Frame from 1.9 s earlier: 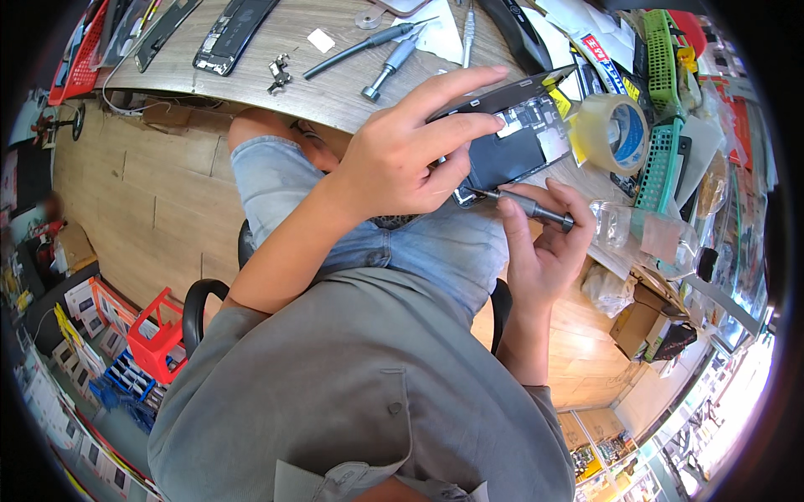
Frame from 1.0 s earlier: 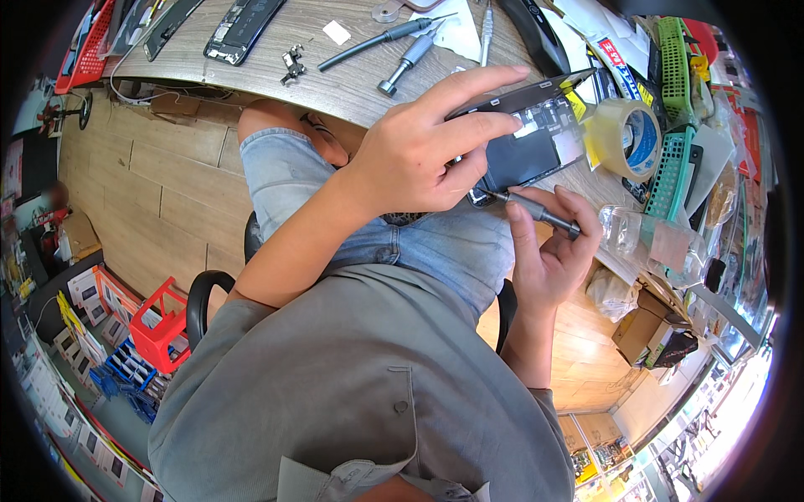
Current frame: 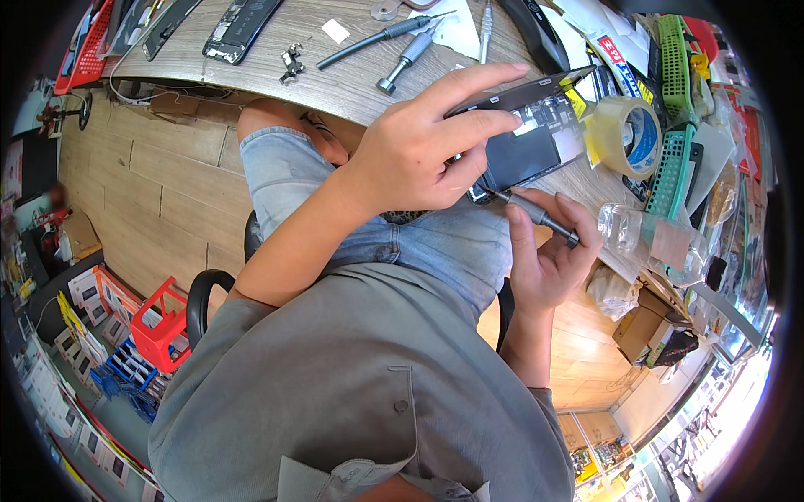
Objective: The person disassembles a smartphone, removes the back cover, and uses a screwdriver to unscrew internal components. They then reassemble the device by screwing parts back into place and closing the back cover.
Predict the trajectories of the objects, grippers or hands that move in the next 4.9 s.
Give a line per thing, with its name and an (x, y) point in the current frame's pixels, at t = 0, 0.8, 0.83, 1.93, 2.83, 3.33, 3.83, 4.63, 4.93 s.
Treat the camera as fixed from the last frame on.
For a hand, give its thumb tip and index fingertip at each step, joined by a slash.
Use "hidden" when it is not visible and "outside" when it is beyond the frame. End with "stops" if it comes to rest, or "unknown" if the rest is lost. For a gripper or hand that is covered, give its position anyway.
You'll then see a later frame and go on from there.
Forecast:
gray precision screwdriver: (535, 213) (561, 191) (561, 191) (539, 211) (542, 211) hidden hidden (542, 209) (542, 210)
left hand: (470, 134)/(512, 124) (495, 174)/(496, 160) (494, 173)/(495, 160) (489, 167)/(504, 153) (490, 169)/(493, 156) (494, 171)/(490, 158) (495, 177)/(493, 159) stops
right hand: (503, 210)/(561, 197) (558, 187)/(590, 171) (557, 186)/(589, 170) (507, 210)/(565, 193) (513, 206)/(568, 191) unknown

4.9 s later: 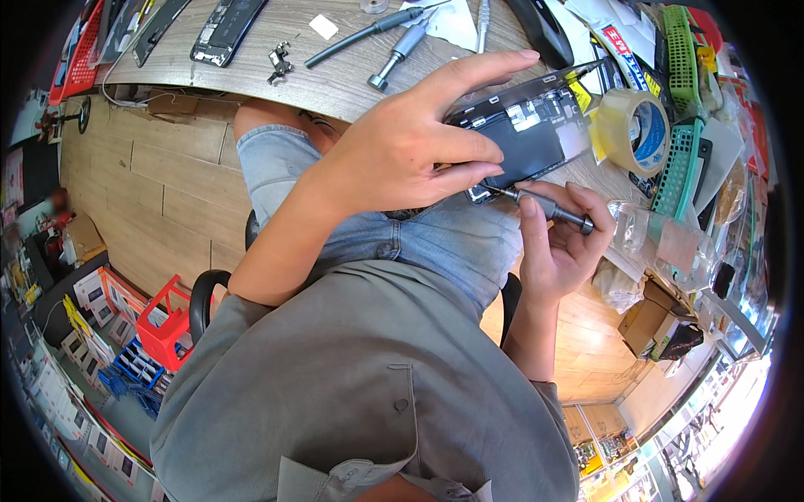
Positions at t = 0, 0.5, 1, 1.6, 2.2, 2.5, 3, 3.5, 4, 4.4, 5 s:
gray precision screwdriver: (546, 207) (546, 205) (565, 202) (597, 176) (598, 163) stops
left hand: (492, 175)/(497, 158) (487, 179)/(493, 162) (479, 177)/(492, 163) (468, 190)/(483, 177) (467, 192)/(476, 184) (465, 195)/(481, 185) stops
right hand: (516, 202)/(574, 186) (515, 200)/(573, 184) (553, 193)/(593, 179) (587, 160)/(618, 160) (583, 145)/(619, 146) stops

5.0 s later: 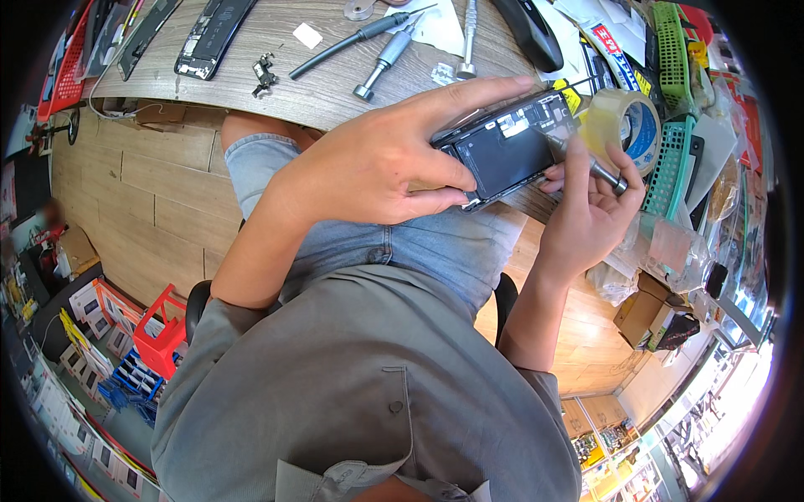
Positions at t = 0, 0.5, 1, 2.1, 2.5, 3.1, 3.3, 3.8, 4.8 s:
black smartphone with liftable screen: (505, 148) (507, 149) (501, 154) (507, 153) (523, 147) (519, 149) (519, 157) (520, 167) (330, 235)
gray precision screwdriver: (587, 162) (591, 154) (588, 139) (589, 139) (615, 175) (570, 207) (565, 210) (544, 250) (446, 268)
left hand: (454, 203)/(474, 190) (456, 203)/(472, 190) (459, 200)/(471, 196) (466, 203)/(462, 192) (464, 192)/(513, 195) (460, 205)/(529, 225) (471, 231)/(525, 229) (500, 266)/(547, 234) (269, 185)/(349, 170)
right hand: (570, 142)/(608, 144) (547, 135)/(593, 111) (559, 123)/(588, 100) (580, 130)/(596, 105) (613, 158)/(625, 135) (543, 180)/(545, 187) (537, 188)/(541, 185) (524, 225)/(540, 199) (410, 271)/(401, 241)

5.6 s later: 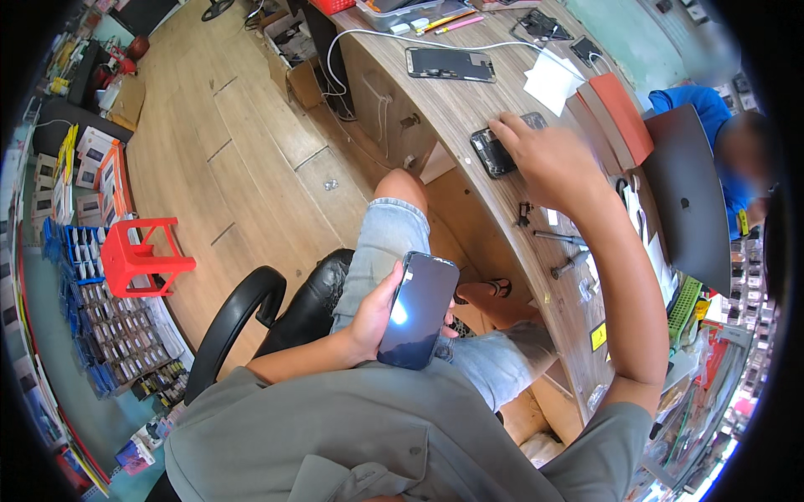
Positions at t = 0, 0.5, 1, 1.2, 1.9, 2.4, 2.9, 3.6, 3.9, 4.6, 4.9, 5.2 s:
black smartphone with liftable screen: (418, 310) (406, 302) (412, 308) (413, 308) (418, 310) (426, 315) (435, 329) (445, 363) (503, 368) (581, 349) stops
gray precision screwdriver: hidden hidden hidden hidden hidden (622, 152) (592, 338) (531, 416) (491, 439) (549, 400) (552, 391) (556, 380)
opened phone body with exposed battery: (507, 144) (507, 113) stops
translucent purple phone case: (593, 191) (593, 191) (593, 191) (591, 184) (618, 109) (628, 125) stops
left hand: (395, 258)/(450, 277) (383, 249)/(438, 273) (386, 250)/(448, 280) (390, 250)/(450, 279) (410, 256)/(457, 283) (426, 259)/(471, 285) (437, 267)/(485, 310) (442, 300)/(491, 344) (514, 307)/(548, 350) (618, 318)/(599, 311) (615, 317)/(593, 295) (611, 335)/(602, 284)
right hand: (535, 171)/(507, 130) (532, 125)/(509, 95) (534, 125)/(524, 104) (574, 183)/(604, 151) (604, 140)/(616, 132) (602, 162)/(623, 159) (578, 322)/(597, 312) (516, 393)/(530, 382) (459, 422)/(508, 393) (548, 378)/(574, 365) (554, 369)/(578, 357) (558, 358)/(580, 348)

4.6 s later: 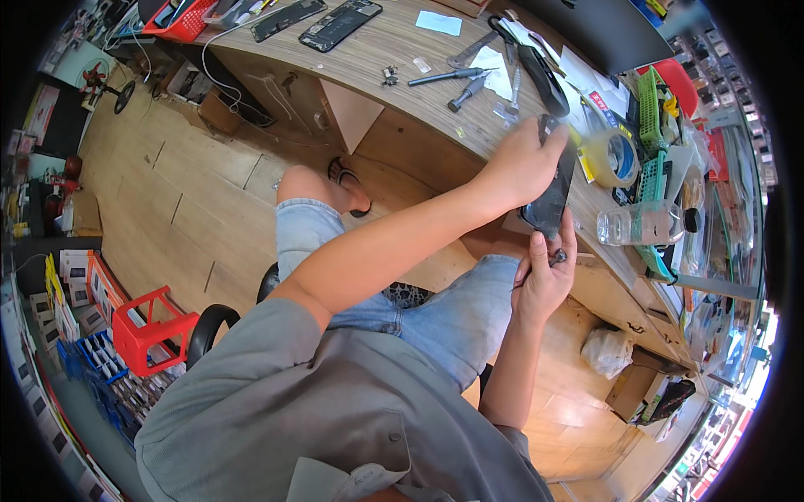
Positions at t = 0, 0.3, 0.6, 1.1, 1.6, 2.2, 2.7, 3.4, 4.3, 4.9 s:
black smartphone with liftable screen: (550, 184) (547, 182) (550, 182) (556, 134) (550, 144) hidden hidden hidden hidden hidden
gray precision screwdriver: (553, 260) (551, 249) (550, 235) (558, 218) (505, 269) hidden hidden hidden hidden (114, 65)
left hand: (563, 126)/(547, 139) (564, 132)/(532, 130) (573, 154)/(534, 114) (585, 179)/(564, 111) (331, 230)/(312, 204) (219, 256)/(213, 254) (250, 268)/(253, 277) (147, 292)/(158, 298) (80, 219)/(80, 219) (79, 156)/(85, 158)
right hand: (534, 232)/(561, 211) (536, 220)/(560, 202) (534, 208)/(557, 192) (538, 194)/(555, 186) (485, 254)/(495, 242) (434, 218)/(445, 218) (357, 220)/(391, 217) (235, 150)/(254, 163) (114, 103)/(123, 106) (108, 66)/(116, 69)

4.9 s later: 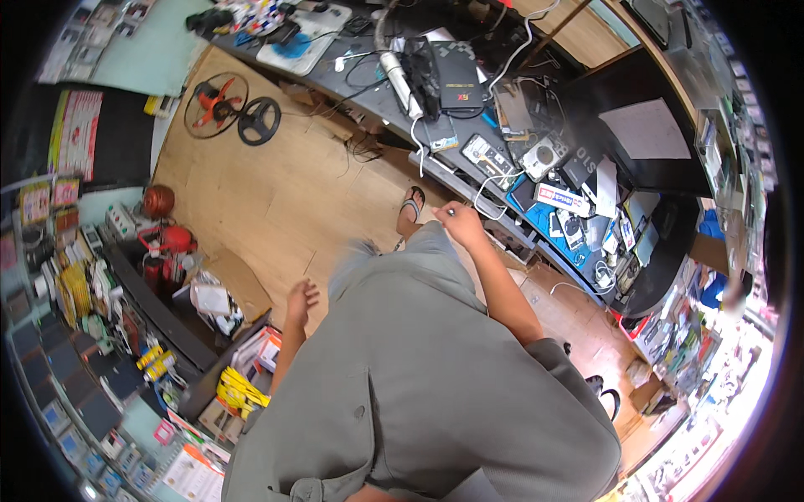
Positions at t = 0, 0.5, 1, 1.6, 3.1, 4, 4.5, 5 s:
gray precision screwdriver: (451, 211) (451, 219) (452, 211) (460, 206) (570, 282) (502, 373) (524, 420) (584, 420)
small dark connector piece: hidden hidden hidden hidden hidden (495, 350) (525, 408) (585, 411)
left hand: (303, 280)/(310, 279) (274, 242)/(278, 249) (281, 183)/(287, 185) (283, 203)/(283, 206) (305, 196)/(305, 199) (474, 333)/(478, 330) (529, 403)/(525, 401) (584, 405)/(582, 404)
right hand: (433, 206)/(443, 210) (435, 209)/(441, 221) (439, 200)/(444, 209) (449, 194)/(452, 203) (567, 266)/(568, 271) (496, 358)/(498, 354) (526, 412)/(529, 413) (587, 414)/(588, 414)

